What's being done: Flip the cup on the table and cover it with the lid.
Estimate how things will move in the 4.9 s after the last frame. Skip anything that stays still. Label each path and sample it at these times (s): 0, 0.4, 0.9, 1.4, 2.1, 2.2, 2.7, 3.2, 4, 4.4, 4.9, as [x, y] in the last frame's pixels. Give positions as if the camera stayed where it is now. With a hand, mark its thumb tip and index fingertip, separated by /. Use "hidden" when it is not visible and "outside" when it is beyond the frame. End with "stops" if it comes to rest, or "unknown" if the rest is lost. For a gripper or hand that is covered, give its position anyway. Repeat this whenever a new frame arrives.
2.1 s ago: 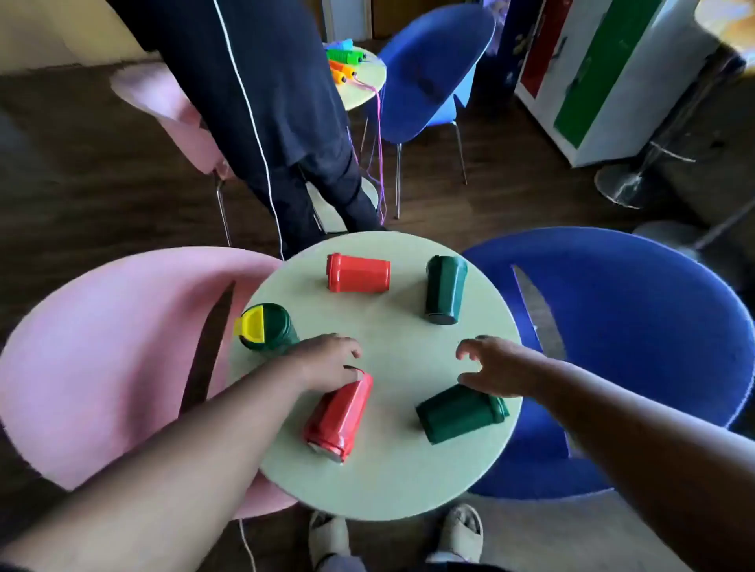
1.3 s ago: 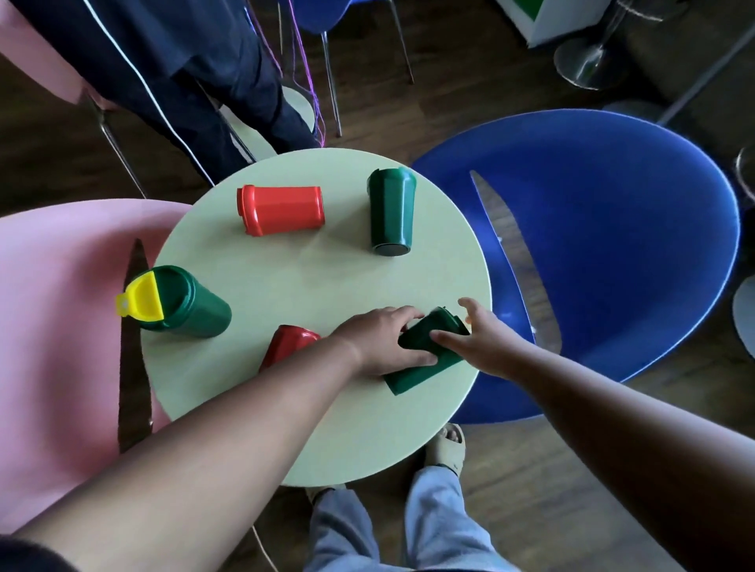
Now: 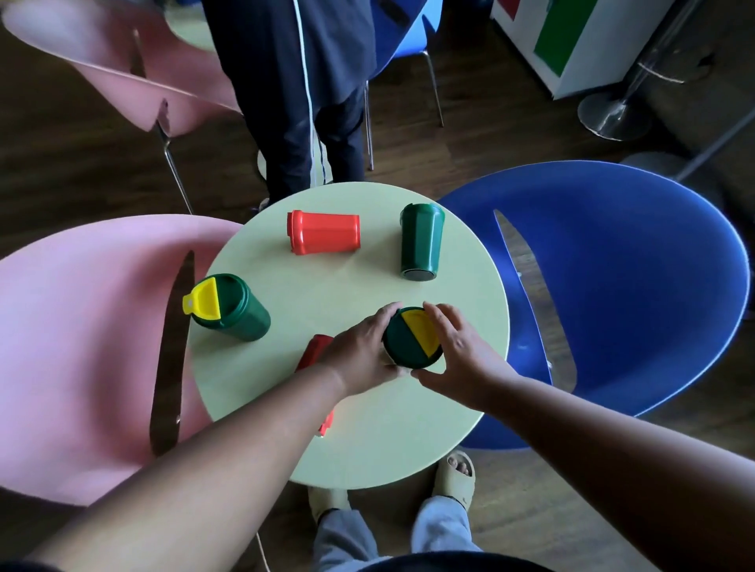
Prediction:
red cup with white flip lid: [316, 357] [316, 357] [315, 386] [310, 378] [315, 322] [317, 313] [317, 305] [318, 293] stops
green cup with yellow flip lid: [421, 241] [421, 241] [421, 241] [421, 241] [421, 241] [421, 241] [421, 241] [421, 241] [422, 245] [426, 252] [423, 269]
left hand: [407, 367]/[396, 302] [364, 368]/[359, 317] [305, 381]/[290, 370] [297, 360]/[291, 360] [304, 301]/[301, 294] [306, 294]/[303, 284] [315, 285]/[311, 275] [368, 250]/[363, 236] [432, 224]/[414, 206] [433, 257]/[418, 230] [434, 292]/[420, 235]
right hand: [410, 372]/[425, 299] [403, 362]/[407, 301] [313, 392]/[326, 365] [303, 372]/[318, 361] [320, 299]/[328, 300] [327, 292]/[335, 294] [333, 280]/[341, 280] [404, 246]/[404, 253] [443, 210]/[432, 227] [439, 227]/[444, 232] [432, 281]/[435, 247]

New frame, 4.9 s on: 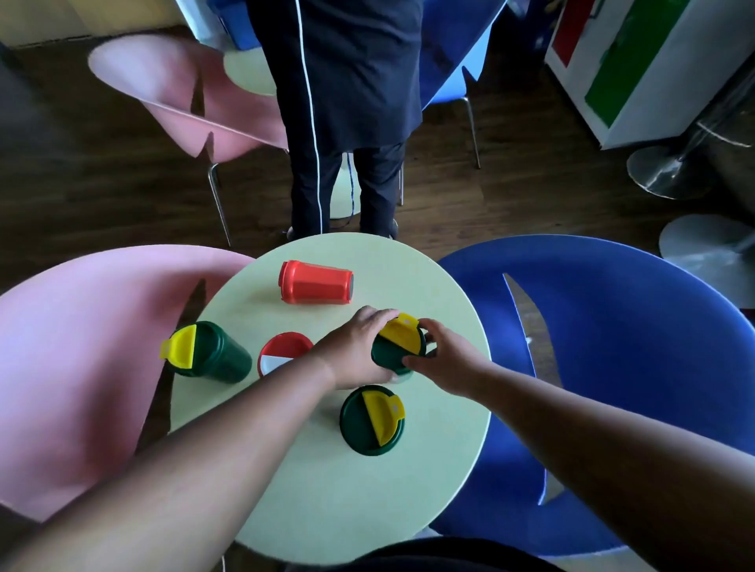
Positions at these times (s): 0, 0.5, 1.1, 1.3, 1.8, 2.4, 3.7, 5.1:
red cup with white flip lid: [284, 355] [284, 355] [284, 355] [284, 355] [284, 355] [284, 355] [284, 355] [282, 394]
red cup with white flip lid: [316, 283] [316, 283] [317, 284] [319, 285] [328, 280] [355, 286] [329, 299] [337, 295]
green cup with yellow flip lid: [209, 353] [209, 353] [209, 353] [209, 353] [209, 353] [209, 353] [209, 353] [276, 348]
left hand: [400, 373]/[398, 308] [390, 353]/[383, 300] [289, 270]/[271, 266] [299, 272]/[290, 277] [304, 266]/[296, 253] [350, 301]/[346, 267] [265, 320]/[260, 290] [264, 378]/[283, 318]
right hand: [403, 358]/[416, 319] [397, 330]/[410, 307] [336, 279]/[346, 267] [332, 278]/[339, 272] [336, 293]/[352, 273] [364, 271]/[360, 274] [301, 277]/[302, 257] [266, 423]/[301, 369]

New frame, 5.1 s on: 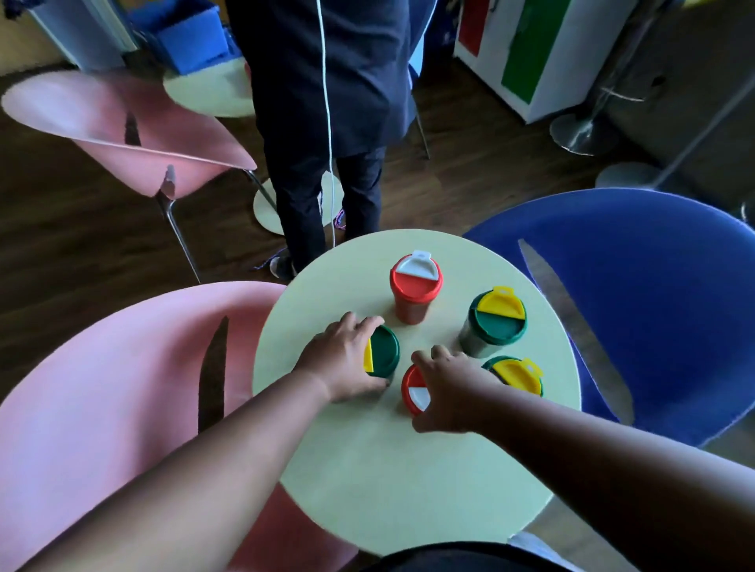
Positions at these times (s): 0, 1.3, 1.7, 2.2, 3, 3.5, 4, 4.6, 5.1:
green cup with yellow flip lid: [514, 376] [514, 376] [514, 376] [514, 376] [518, 388] [506, 393] [497, 391] [480, 377] [482, 375]
red cup with white flip lid: [416, 390] [414, 414] [415, 416] [421, 419] [412, 398] [412, 398] [433, 423] [443, 410] [443, 406]
green cup with yellow flip lid: [379, 353] [384, 368] [382, 369] [383, 371] [374, 365] stops
left hand: [388, 382]/[381, 320] [380, 402]/[389, 334] [382, 405]/[387, 337] [392, 403]/[397, 327] [535, 426]/[506, 357] [504, 421]/[516, 349] [436, 469]/[441, 375] [439, 437]/[447, 372] [437, 432]/[445, 367]
right hand: [414, 422]/[418, 363] [406, 454]/[428, 384] [405, 456]/[430, 371] [407, 422]/[438, 356] [518, 375]/[523, 363] [512, 392]/[515, 371] [506, 436]/[483, 342] [479, 416]/[479, 334] [479, 410]/[481, 330]

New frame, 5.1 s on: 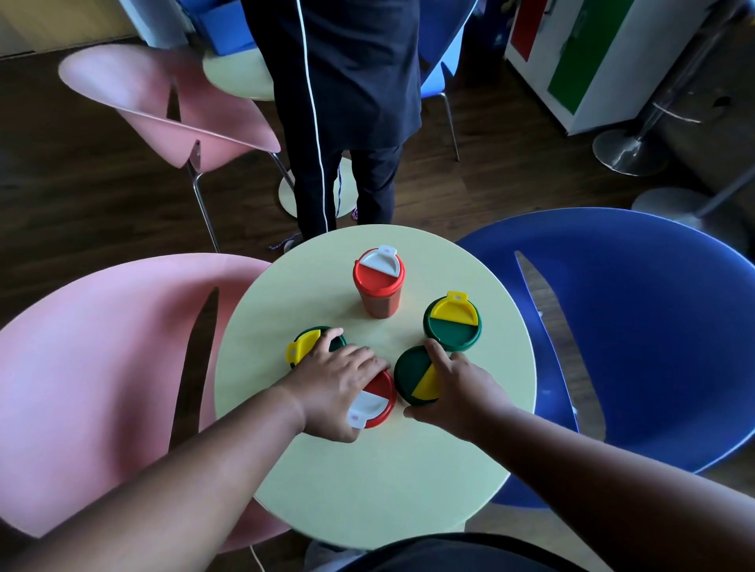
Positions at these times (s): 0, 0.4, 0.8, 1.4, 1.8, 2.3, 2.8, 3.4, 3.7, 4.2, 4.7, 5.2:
green cup with yellow flip lid: [452, 324] [452, 324] [452, 324] [448, 322] [447, 325] [438, 315] [429, 318] [424, 316] [420, 318] stops
green cup with yellow flip lid: [316, 346] [316, 346] [316, 346] [327, 357] [331, 346] [334, 344] [339, 344] [339, 343] [335, 344] [335, 346] [335, 346] [328, 346]
left hand: [361, 423]/[385, 363] [359, 425]/[384, 363] [365, 435]/[387, 358] [319, 389]/[341, 324] [325, 377]/[335, 314] [338, 374]/[336, 311] [330, 374]/[342, 308] [326, 370]/[346, 308] [323, 372]/[340, 312] [325, 376]/[341, 315] [326, 376]/[342, 313] [324, 350]/[334, 306]
right hand: [406, 410]/[429, 333] [401, 406]/[427, 333] [403, 414]/[429, 334] [446, 333]/[453, 292] [470, 356]/[432, 288] [446, 345]/[443, 280] [443, 351]/[425, 282] [444, 337]/[416, 275] [441, 339]/[414, 283] [438, 343]/[412, 286] [437, 347]/[412, 287] [432, 295]/[418, 268]

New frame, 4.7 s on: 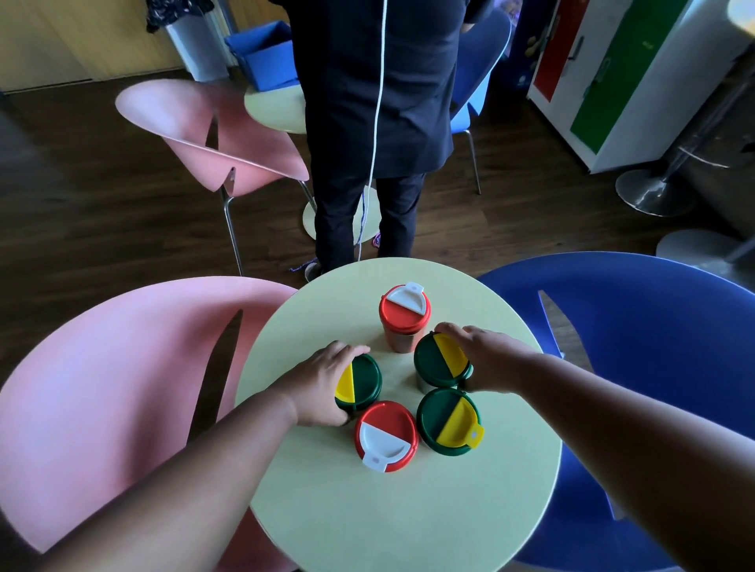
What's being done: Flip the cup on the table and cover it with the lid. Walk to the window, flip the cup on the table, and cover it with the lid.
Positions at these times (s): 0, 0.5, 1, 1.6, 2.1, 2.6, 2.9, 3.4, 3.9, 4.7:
red cup with white flip lid: [405, 316] [405, 316] [402, 315] [390, 331] [390, 337] [387, 337] [388, 338] [390, 339] [389, 339] [393, 361]
left hand: [347, 412]/[366, 348] [347, 386]/[359, 340] [383, 313]/[380, 291] [373, 331]/[368, 319] [374, 338]/[366, 326] [372, 337]/[362, 330] [370, 337]/[361, 335] [371, 336]/[363, 334] [364, 334]/[358, 327] [487, 351]/[484, 342]
right hand: [460, 389]/[437, 326] [458, 336]/[444, 307] [408, 303]/[423, 300] [390, 319]/[398, 307] [389, 326]/[394, 310] [388, 324]/[390, 308] [387, 325]/[398, 316] [390, 325]/[402, 317] [389, 322]/[401, 313] [543, 380]/[549, 382]

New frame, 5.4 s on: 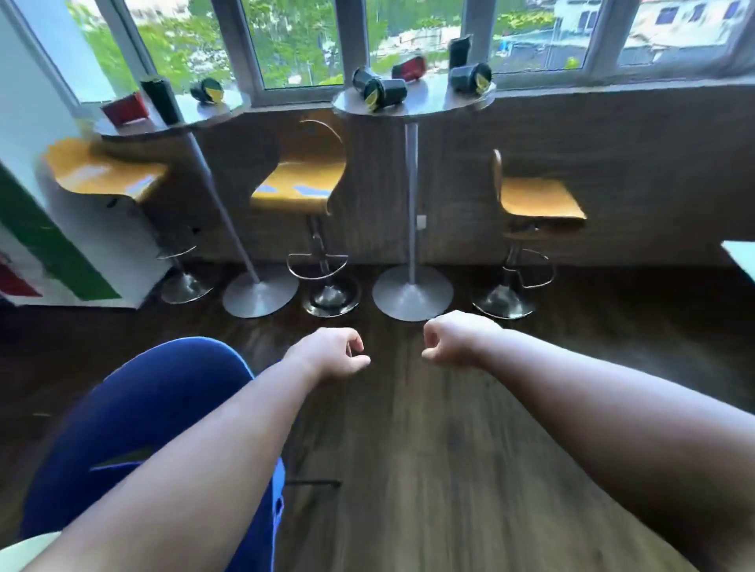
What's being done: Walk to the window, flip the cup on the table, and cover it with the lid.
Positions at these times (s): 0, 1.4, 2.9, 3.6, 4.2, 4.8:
dark green cup with yellow flip lid: [386, 93] [386, 93] [403, 72] [401, 66] stops
left hand: [369, 358]/[363, 354] [398, 79]/[392, 74] [406, 65]/[413, 49] [420, 48]/[419, 43] [473, 78]/[486, 55] [466, 70]/[466, 46]
right hand: [424, 355]/[428, 354] [420, 82]/[422, 85] [405, 87]/[409, 70] [430, 66]/[433, 46] [484, 69]/[476, 67] [468, 57]/[460, 59]

